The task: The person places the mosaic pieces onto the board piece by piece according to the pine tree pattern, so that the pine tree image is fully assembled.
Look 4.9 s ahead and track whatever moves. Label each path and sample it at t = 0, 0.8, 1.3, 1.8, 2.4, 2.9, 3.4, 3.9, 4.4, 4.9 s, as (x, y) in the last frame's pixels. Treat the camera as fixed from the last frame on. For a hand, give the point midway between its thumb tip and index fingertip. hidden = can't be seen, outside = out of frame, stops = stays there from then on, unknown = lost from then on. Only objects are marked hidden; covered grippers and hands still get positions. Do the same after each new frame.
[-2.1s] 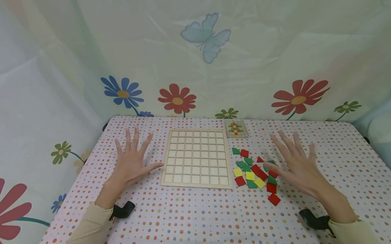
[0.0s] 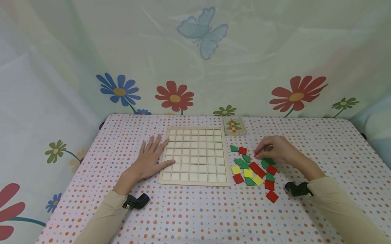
red triangle mosaic tile: (257, 155) (257, 155) (257, 153) (257, 153) (238, 142) (200, 132) (194, 133) stops
right hand: (264, 156) (265, 155) (265, 154) (266, 154) (247, 142) (209, 132) (202, 132) stops

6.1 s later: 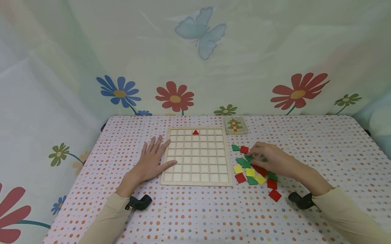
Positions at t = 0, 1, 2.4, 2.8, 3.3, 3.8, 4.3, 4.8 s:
green quarter-circle mosaic tile: (249, 158) (248, 155) (193, 135) (187, 138) stops
right hand: (258, 163) (255, 156) (202, 136) (195, 136) stops

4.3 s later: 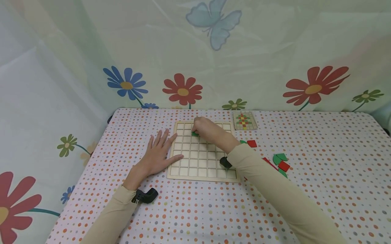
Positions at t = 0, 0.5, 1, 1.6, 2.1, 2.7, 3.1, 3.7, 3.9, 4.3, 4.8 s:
red square mosaic tile: (252, 144) (252, 144) (252, 144) (252, 144) (251, 143) (252, 143) (253, 143) (227, 132) (209, 132) (203, 133) (203, 133)
right hand: (202, 133) (203, 133) (214, 138) (260, 148) (259, 145) (260, 145) (259, 144) (236, 131) (218, 130) (210, 130) (210, 130)

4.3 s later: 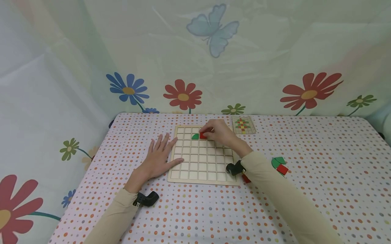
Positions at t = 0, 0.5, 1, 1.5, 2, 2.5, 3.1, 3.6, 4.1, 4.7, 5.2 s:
green quarter-circle mosaic tile: (243, 147) (243, 147) (243, 147) (243, 147) (243, 147) (243, 147) (243, 146) (243, 146) (243, 145) (214, 132) (211, 136)
right hand: (210, 133) (210, 134) (209, 134) (210, 136) (224, 146) (245, 150) (248, 149) (249, 148) (250, 148) (222, 134) (217, 134)

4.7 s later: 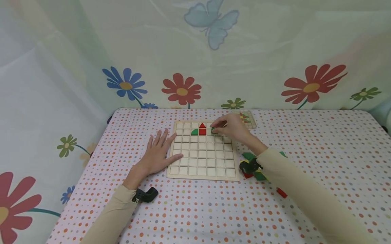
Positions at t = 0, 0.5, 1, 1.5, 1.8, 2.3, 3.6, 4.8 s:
green quarter-circle mosaic tile: (247, 155) (247, 155) (247, 155) (247, 155) (247, 155) (247, 155) (246, 155) (191, 136)
right hand: (222, 130) (217, 130) (216, 130) (216, 130) (216, 130) (237, 142) (253, 158) (199, 135)

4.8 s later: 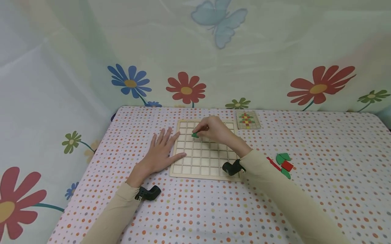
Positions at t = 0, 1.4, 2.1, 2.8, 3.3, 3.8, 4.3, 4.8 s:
right hand: (203, 135) (197, 137) (202, 142) (264, 166) (273, 162) stops

